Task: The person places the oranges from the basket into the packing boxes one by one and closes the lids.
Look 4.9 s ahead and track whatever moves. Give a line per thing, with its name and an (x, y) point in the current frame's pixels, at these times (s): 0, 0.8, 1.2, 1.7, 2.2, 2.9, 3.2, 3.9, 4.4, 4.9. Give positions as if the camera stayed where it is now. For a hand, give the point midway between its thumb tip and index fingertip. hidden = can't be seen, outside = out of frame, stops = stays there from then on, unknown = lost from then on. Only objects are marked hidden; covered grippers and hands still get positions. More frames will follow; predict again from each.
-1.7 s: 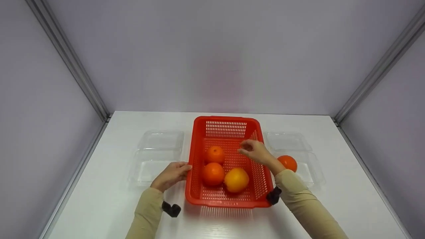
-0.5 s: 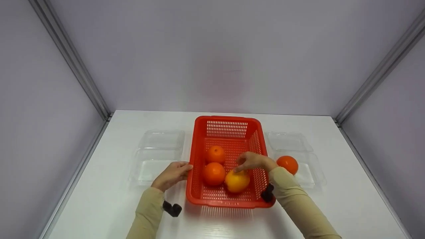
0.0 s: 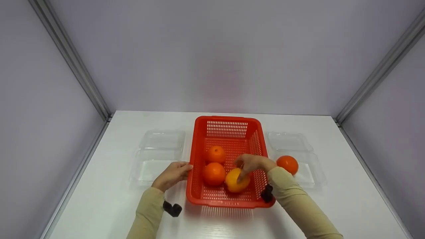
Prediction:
yellow-orange citrus fruit: (237, 181) (237, 180) (238, 177) (237, 171) (238, 172) (238, 173) (238, 173) (238, 172) (239, 171) (240, 169)

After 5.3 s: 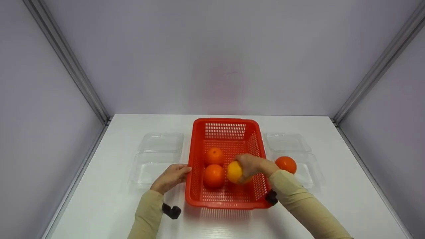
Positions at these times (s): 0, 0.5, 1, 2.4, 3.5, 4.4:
yellow-orange citrus fruit: (239, 172) (240, 171) (240, 169) (248, 168) (253, 166) (257, 164)
right hand: (237, 173) (237, 171) (238, 169) (245, 168) (251, 166) (255, 164)

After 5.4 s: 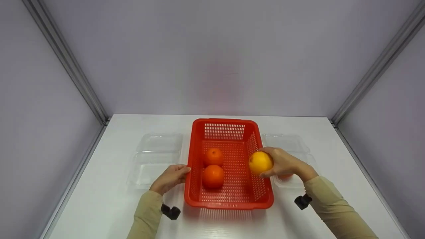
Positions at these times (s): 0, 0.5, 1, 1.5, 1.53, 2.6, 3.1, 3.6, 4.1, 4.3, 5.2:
yellow-orange citrus fruit: (261, 163) (263, 163) (266, 163) (269, 164) (269, 164) (273, 164) (276, 164) (279, 165) (280, 166) (281, 167) (286, 168)
right hand: (259, 163) (261, 163) (263, 163) (265, 163) (265, 163) (270, 163) (273, 164) (276, 165) (278, 166) (279, 167) (284, 168)

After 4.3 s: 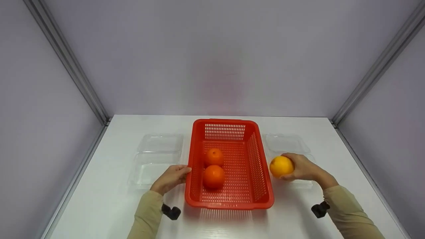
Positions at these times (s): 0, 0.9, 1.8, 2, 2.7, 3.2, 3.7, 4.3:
yellow-orange citrus fruit: (282, 167) (286, 168) (293, 169) (295, 170) (298, 171) (300, 171) (303, 171) (306, 171)
right hand: (280, 167) (284, 168) (290, 168) (291, 168) (294, 169) (296, 169) (299, 169) (302, 168)

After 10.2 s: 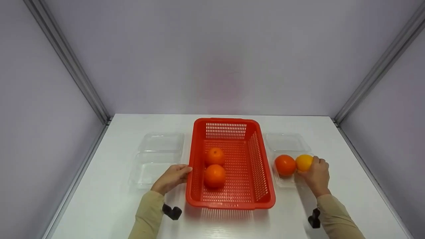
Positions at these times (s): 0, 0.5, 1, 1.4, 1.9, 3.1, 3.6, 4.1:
yellow-orange citrus fruit: (305, 165) (305, 166) (304, 167) (304, 167) (305, 168) (313, 174) stops
right hand: (304, 164) (304, 166) (303, 165) (305, 167) (304, 170) (326, 169) (325, 175) (326, 180)

